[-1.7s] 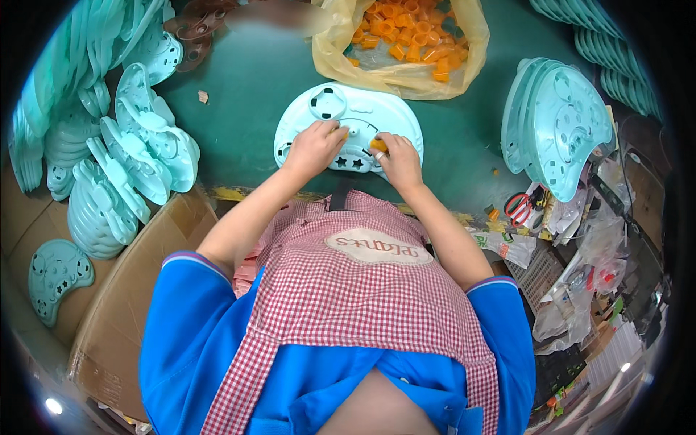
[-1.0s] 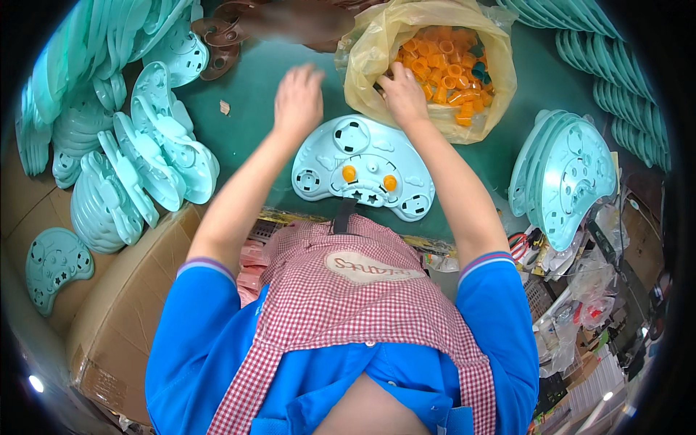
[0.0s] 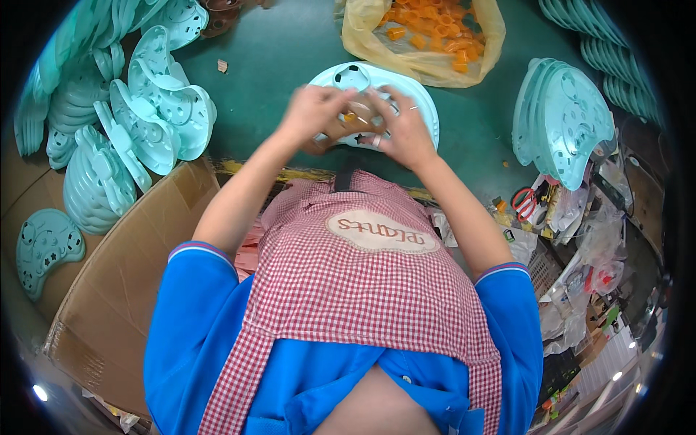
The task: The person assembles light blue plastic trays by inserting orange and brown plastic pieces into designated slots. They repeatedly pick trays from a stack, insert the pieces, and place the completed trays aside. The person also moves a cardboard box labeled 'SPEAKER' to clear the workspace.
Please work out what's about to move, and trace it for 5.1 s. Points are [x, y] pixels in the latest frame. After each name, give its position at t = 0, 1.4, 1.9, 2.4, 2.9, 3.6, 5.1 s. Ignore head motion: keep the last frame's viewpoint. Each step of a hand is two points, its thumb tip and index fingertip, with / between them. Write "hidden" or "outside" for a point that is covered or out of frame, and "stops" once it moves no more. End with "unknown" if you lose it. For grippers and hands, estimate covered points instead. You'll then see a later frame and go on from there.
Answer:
light blue plastic tray: [375, 100] [402, 103] [584, 124] stops
light blue plastic tray: [179, 103] [179, 103] [212, 73] [382, 111] stops
curved brown plastic piece: [350, 117] [394, 119] hidden hidden hidden hidden hidden
orange plastic button: [348, 116] [365, 120] hidden hidden hidden hidden hidden
left hand: [348, 92]/[342, 95] [320, 106]/[290, 88] [265, 137]/[262, 125] [291, 84]/[295, 71] [396, 57]/[399, 49] [370, 136]/[363, 128] [376, 135]/[368, 101]
right hand: [366, 134]/[374, 98] [484, 140]/[482, 130] [541, 108]/[544, 94] [390, 148]/[380, 123] [412, 68]/[414, 56] [433, 76]/[438, 70] [386, 142]/[401, 103]

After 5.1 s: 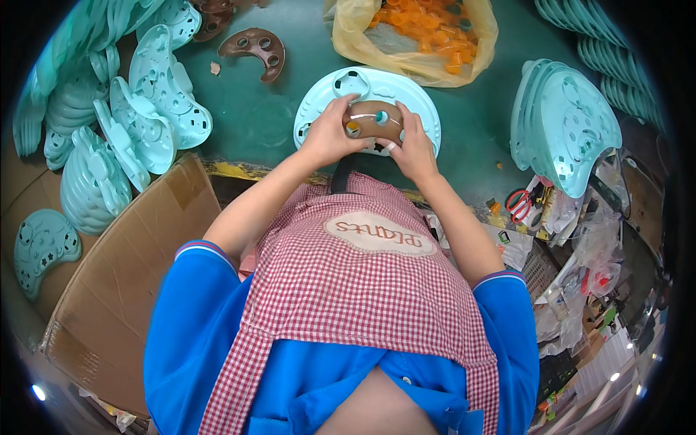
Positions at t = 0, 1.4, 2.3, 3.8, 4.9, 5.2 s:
light blue plastic tray: [368, 109] [560, 102] [532, 83] [437, 139] [431, 102] [436, 110]
stack of light blue plastic trays: [562, 125] [562, 125] [552, 123] [416, 160] [412, 130] [414, 133]
curved brown plastic piece: [373, 117] [500, 93] hidden hidden hidden hidden
teal plastic button: [380, 116] [490, 74] hidden hidden hidden hidden
left hand: [366, 137]/[358, 102] [389, 71]/[377, 43] [452, 70]/[451, 68] [325, 120]/[339, 87] [315, 88]/[328, 64] [325, 86]/[335, 64]
right hand: [377, 144]/[392, 105] [537, 169]/[548, 159] [511, 165]/[539, 148] [491, 212]/[485, 191] [449, 176]/[461, 169] [444, 168]/[444, 161]

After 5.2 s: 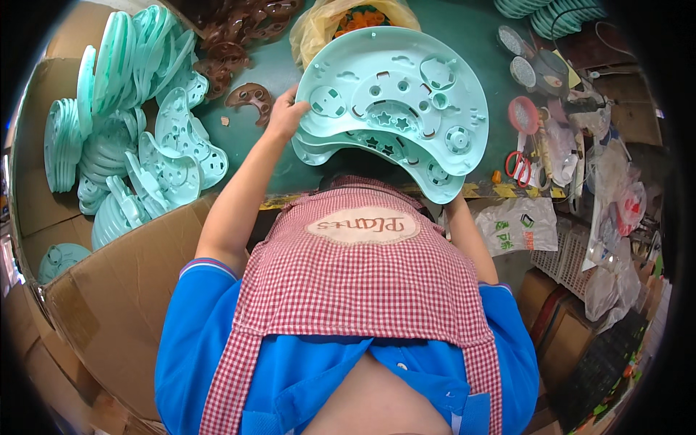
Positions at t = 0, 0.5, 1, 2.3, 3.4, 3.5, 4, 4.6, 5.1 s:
light blue plastic tray: [391, 94] [342, 52] [335, 53] outside hidden hidden hidden hidden hidden
stack of light blue plastic trays: [386, 122] [347, 87] [342, 83] outside outside outside outside outside outside
left hand: [307, 105]/[310, 90] [262, 105]/[262, 89] [258, 100]/[257, 89] outside outside unknown
right hand: [431, 153]/[430, 150] [414, 84]/[405, 89] [433, 82]/[433, 68] [454, 47]/[437, 40] outside outside outside outside outside

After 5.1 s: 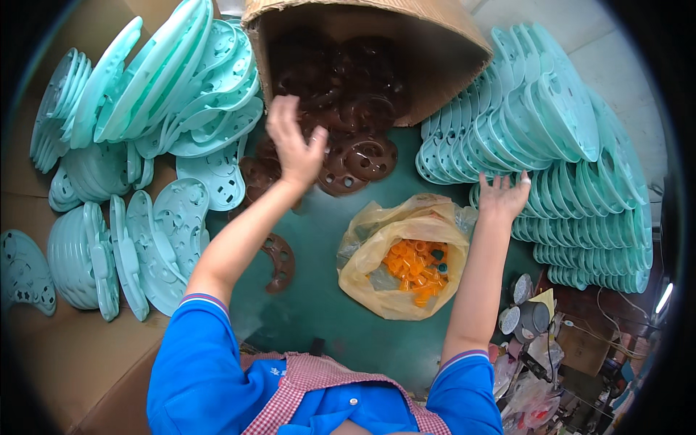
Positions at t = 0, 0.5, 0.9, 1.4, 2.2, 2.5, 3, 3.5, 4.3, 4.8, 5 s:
cardboard box labeled SPEAKER: [364, 54] [360, 41] [380, 124] [379, 139] [376, 185] [386, 292] outside outside hidden hidden hidden
left hand: [326, 128]/[301, 95] [283, 116]/[267, 82] [182, 105]/[196, 79] [190, 135]/[237, 114] [140, 100]/[166, 65] unknown
right hand: [526, 160]/[513, 156] [433, 47]/[426, 45] [410, 210]/[402, 181] [424, 233]/[408, 212] [418, 243]/[406, 227] [418, 277]/[410, 260] outside/[428, 431] outside [526, 222]/[515, 209] [515, 166]/[512, 155] [513, 159]/[506, 152]

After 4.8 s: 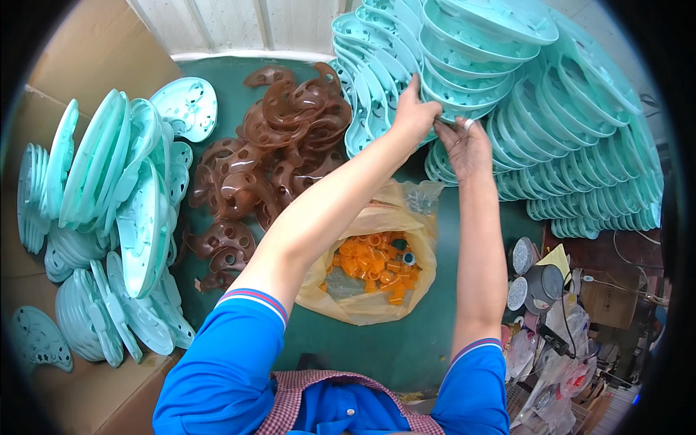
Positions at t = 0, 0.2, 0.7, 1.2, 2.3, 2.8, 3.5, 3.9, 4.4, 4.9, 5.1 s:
light blue plastic tray: [500, 13] [470, 15] outside outside outside hidden hidden hidden hidden hidden hidden
stack of light blue plastic trays: [478, 54] [457, 49] [448, 49] [448, 49] [448, 49] [448, 49] hidden hidden hidden hidden hidden
light blue plastic tray: hidden hidden [96, 165] [102, 183] [103, 333] [262, 381] [398, 361] [334, 346] [325, 345] stops
bunch of light blue plastic trays: [96, 161] [96, 161] [101, 176] [112, 192] [107, 321] [120, 303] stops
left hand: [436, 109]/[421, 76] [416, 111]/[414, 86] [109, 173]/[80, 156] [124, 226]/[119, 220] [131, 346]/[135, 326] [216, 396]/[231, 359] [312, 367]/[334, 357] [314, 331]/[321, 325] [351, 269]/[353, 264] [313, 358]/[317, 348] [317, 358]/[315, 348]
right hand: [459, 117]/[454, 105] [457, 109]/[448, 104] [428, 200]/[424, 188] [205, 190]/[215, 158] [150, 344]/[128, 361] [283, 431]/[263, 433] [388, 383]/[408, 365] [343, 364]/[332, 352] [378, 281]/[387, 272] [342, 355]/[347, 345] [355, 329]/[362, 318]

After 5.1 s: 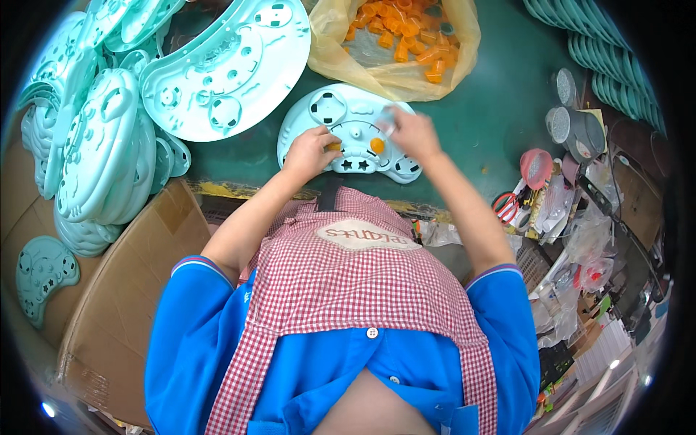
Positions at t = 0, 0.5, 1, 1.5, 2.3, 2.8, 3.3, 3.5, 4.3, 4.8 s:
light blue plastic tray: [350, 130] [350, 130] [350, 130] [350, 130] [350, 130] [350, 130] [488, 88] [529, 116] [511, 127] [511, 127]
light blue plastic tray: hidden hidden [230, 75] [228, 80] [228, 80] [228, 80] [228, 80] [232, 47] [360, 132] [360, 132]
light blue plastic tray: [228, 74] [227, 67] [144, 85] stops
curved brown plastic piece: hidden hidden hidden [254, 112] [353, 140] [345, 141] [471, 100] hidden hidden hidden
orange plastic button: [334, 146] [332, 147] [332, 147] [332, 147] [332, 147] [332, 147] [440, 66] hidden hidden hidden
orange plastic button: [377, 145] [377, 145] [377, 146] [376, 147] [378, 147] [423, 140] [475, 135] hidden hidden hidden
teal plastic button: hidden [448, 46] [355, 134] [355, 137] [355, 137] [355, 137] [475, 98] hidden hidden hidden
left hand: [339, 155]/[337, 142] [243, 109]/[252, 98] [252, 100]/[246, 88] [254, 126]/[250, 112] [323, 165]/[335, 127] [326, 169]/[336, 127] [259, 115]/[245, 90] [217, 80]/[219, 65] [363, 71]/[363, 63] [352, 142]/[359, 128]
right hand: [385, 116]/[394, 105] [435, 44]/[442, 38] [369, 142]/[359, 131] [372, 151]/[376, 134] [377, 168]/[375, 123] [353, 140]/[361, 118] [513, 180]/[522, 157] [498, 150]/[510, 136] [400, 60]/[408, 61] [388, 152]/[391, 139]

